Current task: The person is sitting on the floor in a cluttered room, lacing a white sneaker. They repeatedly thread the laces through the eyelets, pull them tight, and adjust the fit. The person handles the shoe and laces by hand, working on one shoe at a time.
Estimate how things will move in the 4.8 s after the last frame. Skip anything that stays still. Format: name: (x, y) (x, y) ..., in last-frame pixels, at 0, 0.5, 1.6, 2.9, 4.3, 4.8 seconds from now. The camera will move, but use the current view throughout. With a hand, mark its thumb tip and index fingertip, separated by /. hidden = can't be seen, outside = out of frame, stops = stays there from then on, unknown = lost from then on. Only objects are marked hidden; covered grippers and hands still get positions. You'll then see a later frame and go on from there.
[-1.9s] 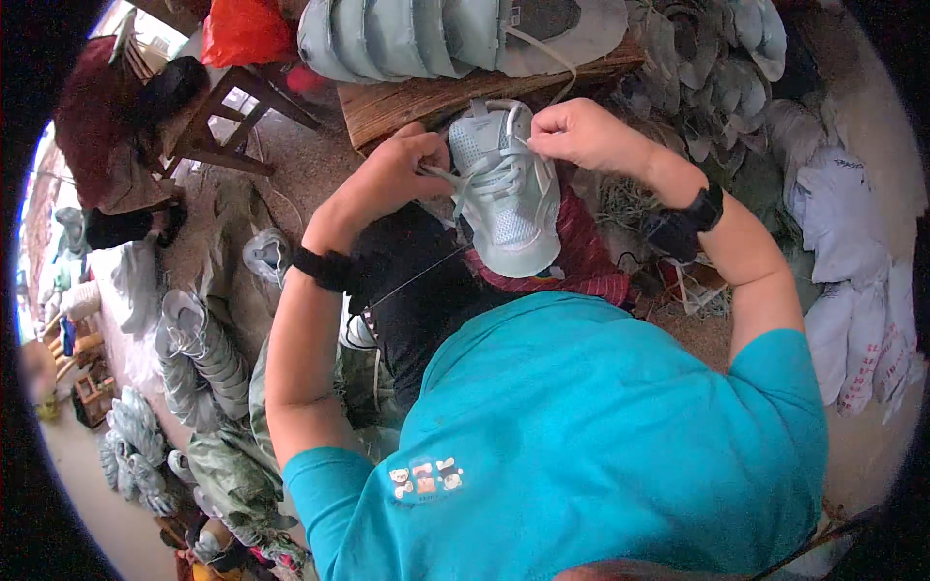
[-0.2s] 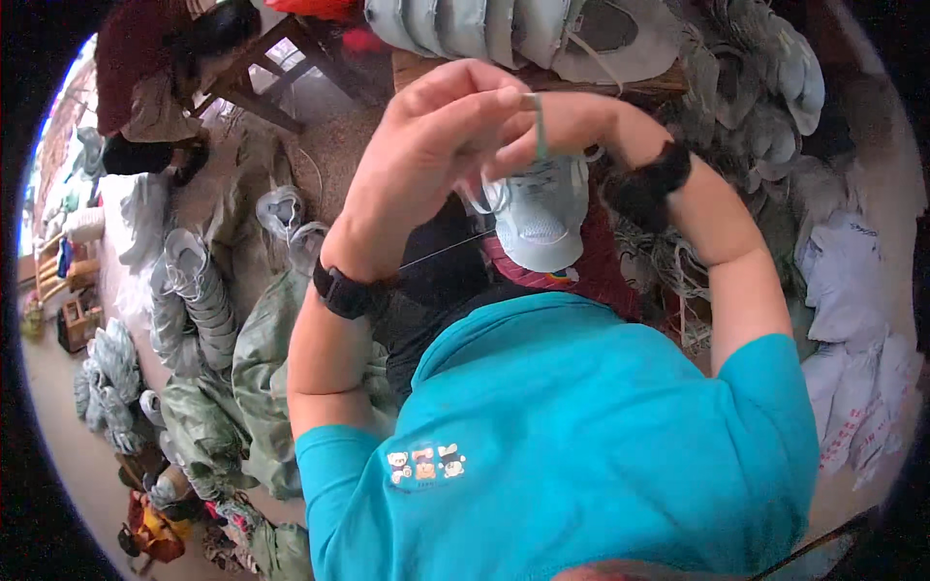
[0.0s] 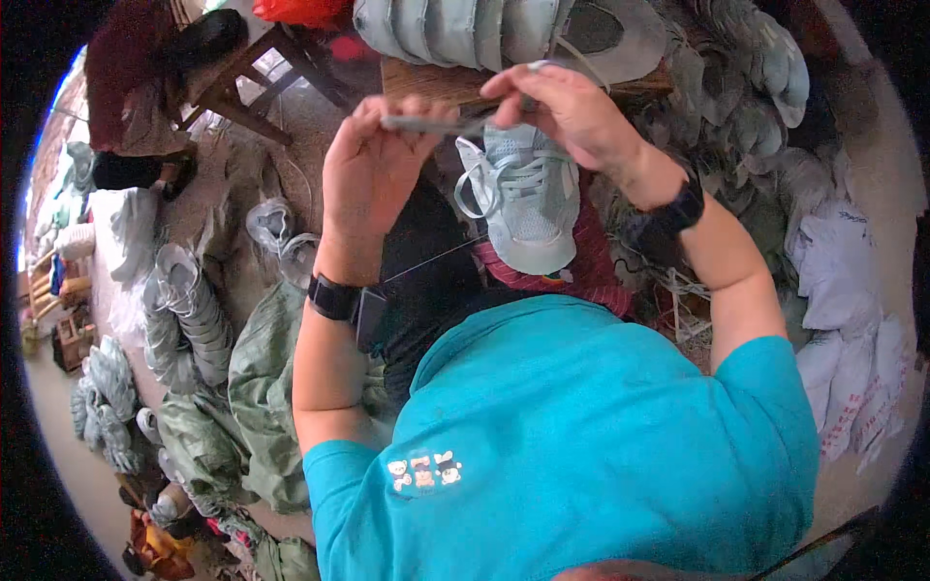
white sneaker upper: (529, 200) (529, 200) (528, 193) (526, 195) (558, 306) hidden
white sneaker upper: hidden hidden hidden (362, 281) (560, 195) (544, 204)
pale flat shoelace: (472, 134) (518, 156) (521, 166) (526, 164) hidden hidden
left hand: (377, 98)/(394, 104) (407, 146)/(412, 151) (473, 154)/(471, 137) (338, 281)/(347, 284) (554, 190)/(531, 171) (538, 160)/(504, 113)
right hand: (517, 75)/(491, 92) (609, 99)/(597, 110) (568, 131)/(569, 122) (556, 128)/(566, 124) (623, 161)/(609, 144) (560, 142)/(562, 114)

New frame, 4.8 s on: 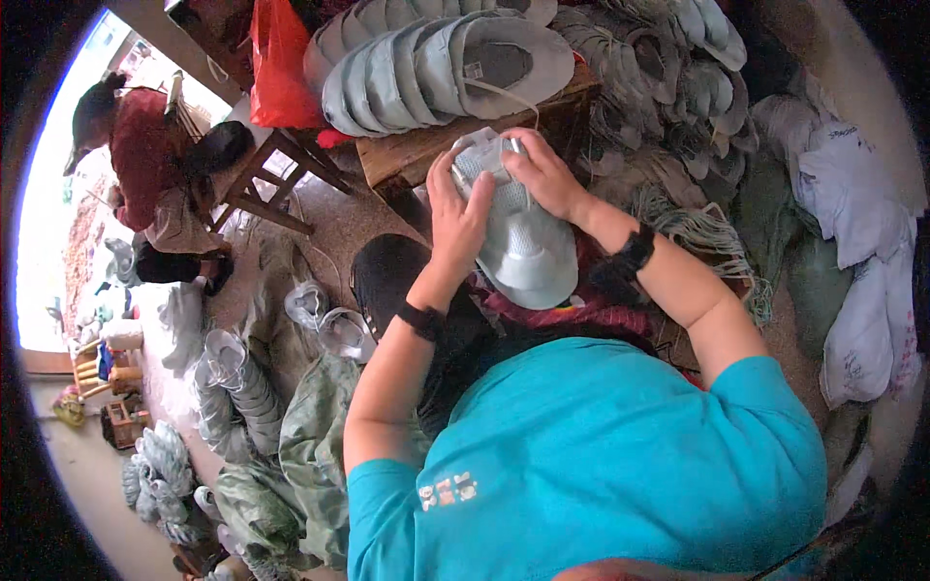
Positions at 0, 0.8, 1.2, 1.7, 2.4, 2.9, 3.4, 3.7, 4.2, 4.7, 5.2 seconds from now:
white sneaker upper: (516, 221) (491, 218) (490, 216) (492, 219) (500, 196) (500, 196) (500, 196) (500, 196) (505, 208) stops
pale flat shoelace: hidden hidden hidden (653, 220) (576, 221) (602, 179) (581, 195) (540, 212) (516, 197) stops
left hand: (490, 182)/(455, 154) (462, 174)/(435, 159) (460, 175)/(430, 159) (458, 178)/(432, 158) (584, 260)/(575, 198) (521, 251)/(523, 223) (513, 248)/(525, 259) (546, 238)/(545, 251) (500, 218)/(494, 201) (506, 227)/(500, 200) (510, 228)/(497, 202)
right hand: (505, 162)/(506, 140) (671, 237)/(673, 232) (675, 225)/(675, 222) (662, 232)/(658, 227) (598, 222)/(586, 212) (617, 171)/(605, 166) (659, 137)/(661, 133) (558, 193)/(535, 184) (533, 195)/(529, 188) stops

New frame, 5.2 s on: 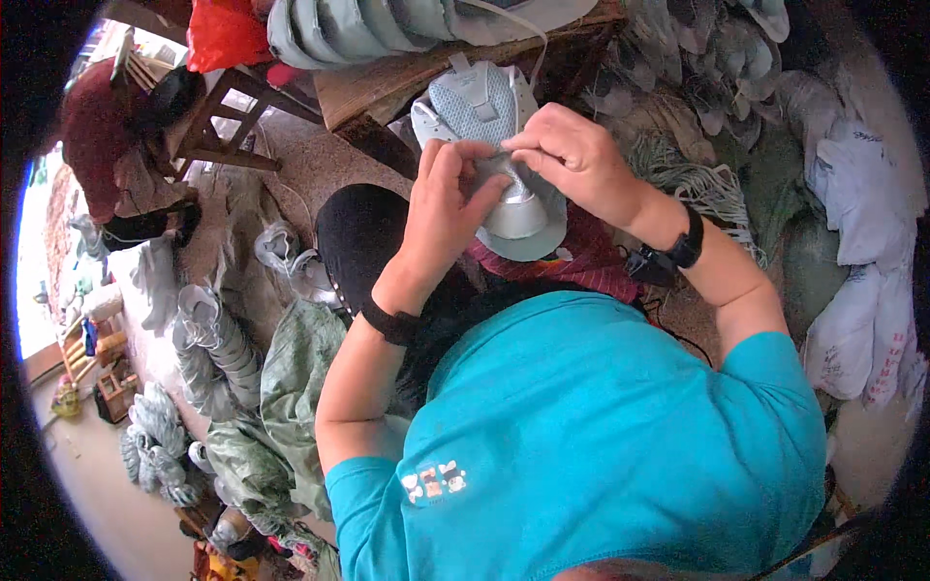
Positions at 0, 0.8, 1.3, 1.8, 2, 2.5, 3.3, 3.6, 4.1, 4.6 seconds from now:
white sneaker upper: (497, 160) (494, 161) (493, 161) (493, 161) (493, 161) (493, 161) (506, 155) (500, 153) (516, 114) (512, 151)
pale flat shoelace: (506, 151) (505, 148) (492, 156) (498, 149) (495, 151) (526, 153) (632, 129) (698, 139) (611, 228) (733, 96)
left hand: (502, 184)/(487, 152) (479, 165)/(477, 156) (225, 346)/(227, 341) (355, 180)/(364, 164) (441, 163)/(448, 166) (448, 173)/(453, 187) (525, 176)/(532, 138) (532, 173)/(545, 150) (593, 217)/(621, 203) (514, 194)/(521, 182)
right hand: (525, 150)/(524, 144) (503, 151)/(506, 144) (573, 160)/(573, 153) (652, 169)/(649, 165) (661, 177)/(653, 181) (666, 141)/(658, 122) (740, 90)/(728, 68) (856, 128)/(862, 116) (603, 225)/(579, 207) (737, 112)/(733, 114)

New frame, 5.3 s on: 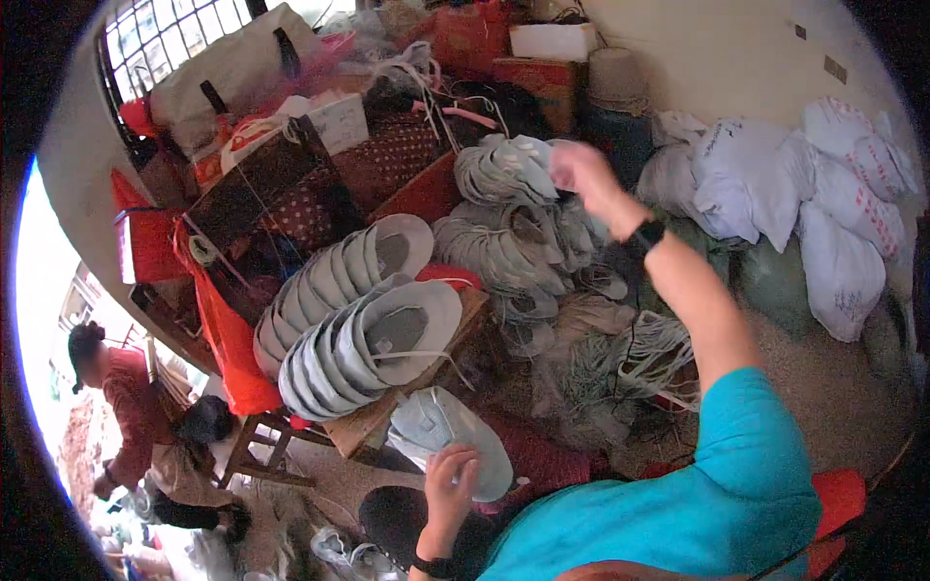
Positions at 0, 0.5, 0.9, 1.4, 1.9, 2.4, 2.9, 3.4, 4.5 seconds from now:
pale flat shoelace: hidden hidden hidden (629, 367) (515, 442) (509, 426) (462, 450) (459, 432) (456, 434)
left hand: (475, 464)/(475, 457) (468, 469)/(470, 462) (467, 466)/(470, 460) (468, 467)/(470, 461) (527, 468)/(512, 430) (454, 494)/(472, 497) (463, 455)/(472, 463) (453, 454)/(445, 440) (446, 449)/(440, 445)
right hand: (560, 159)/(556, 165) (635, 367)/(639, 365) (644, 376)/(647, 372) (635, 366)/(640, 365) (533, 443)/(528, 440) (574, 333)/(574, 329) (468, 448)/(459, 449) (468, 427)/(468, 422) (458, 436)/(457, 430)

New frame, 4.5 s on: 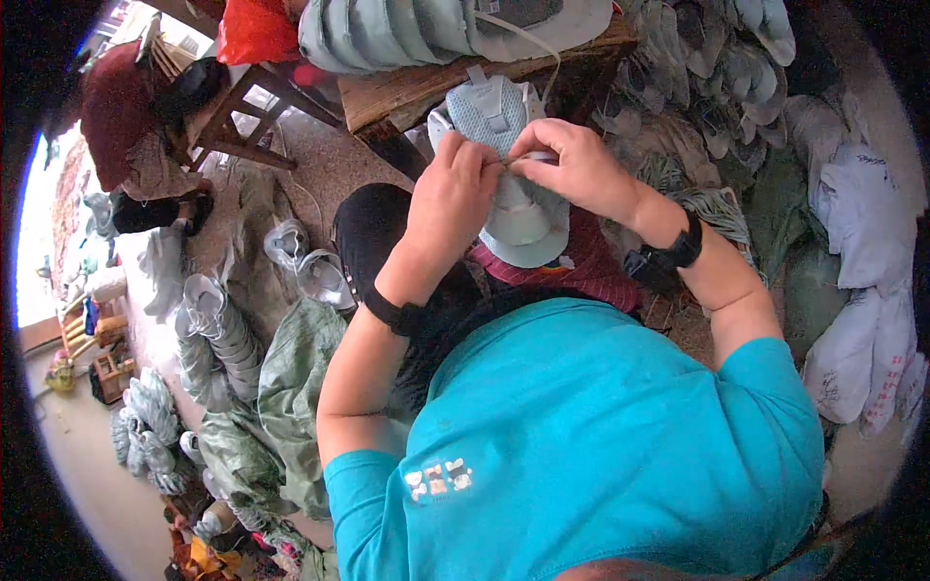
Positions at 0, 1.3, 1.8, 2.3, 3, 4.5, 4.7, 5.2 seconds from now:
left hand: (496, 170)/(490, 161) (268, 269)/(270, 263) (443, 169)/(462, 161) (441, 177)/(453, 165) (472, 177)/(477, 191) (482, 158)/(472, 157) (483, 147)/(478, 149) (510, 154)/(511, 139)
right hand: (521, 162)/(523, 154) (628, 167)/(630, 164) (745, 195)/(738, 191) (654, 159)/(647, 157) (537, 153)/(548, 161) (541, 157)/(517, 134) (541, 159)/(524, 132) (549, 158)/(524, 135)

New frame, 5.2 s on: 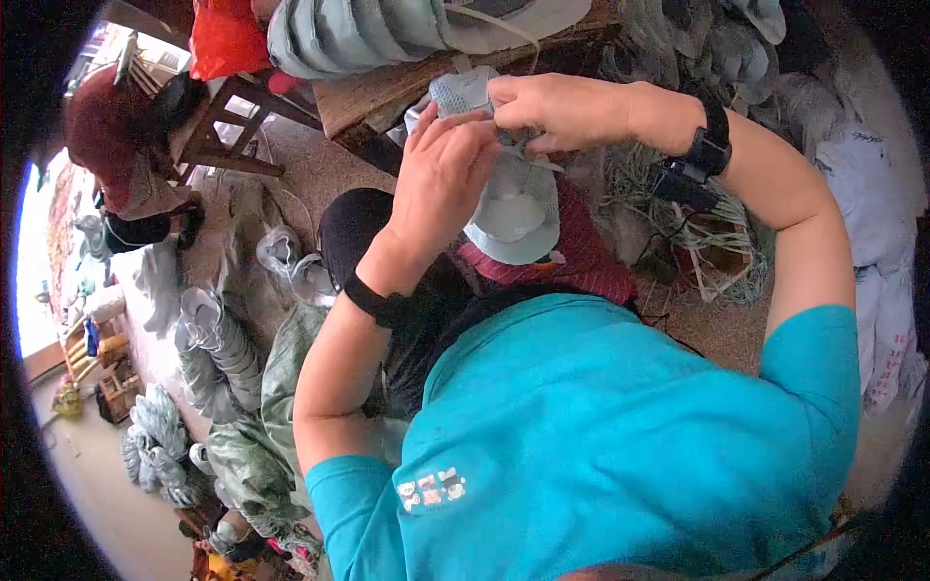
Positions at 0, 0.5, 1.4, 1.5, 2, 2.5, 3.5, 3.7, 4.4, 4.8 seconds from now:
white sneaker upper: (498, 167) (495, 165) (500, 164) (501, 163) (481, 177) (481, 177) (481, 177) (481, 177) (489, 154) (500, 158)
pale flat shoelace: (511, 150) (507, 149) (519, 151) (518, 152) (493, 143) (476, 116) (550, 172) (510, 116) (470, 82) (518, 73)
left hand: (491, 151)/(492, 136) (487, 168)/(487, 154) (489, 170)/(500, 152) (491, 168)/(502, 145) (458, 124)/(465, 124) (462, 116)/(458, 113) (539, 281)/(527, 321) (447, 161)/(472, 227) (505, 69)/(507, 135) (409, 44)/(440, 98)
right hand: (533, 151)/(506, 129) (528, 152)/(522, 135) (534, 146)/(527, 130) (529, 148)/(528, 134) (489, 98)/(494, 114) (486, 122)/(475, 114) unknown

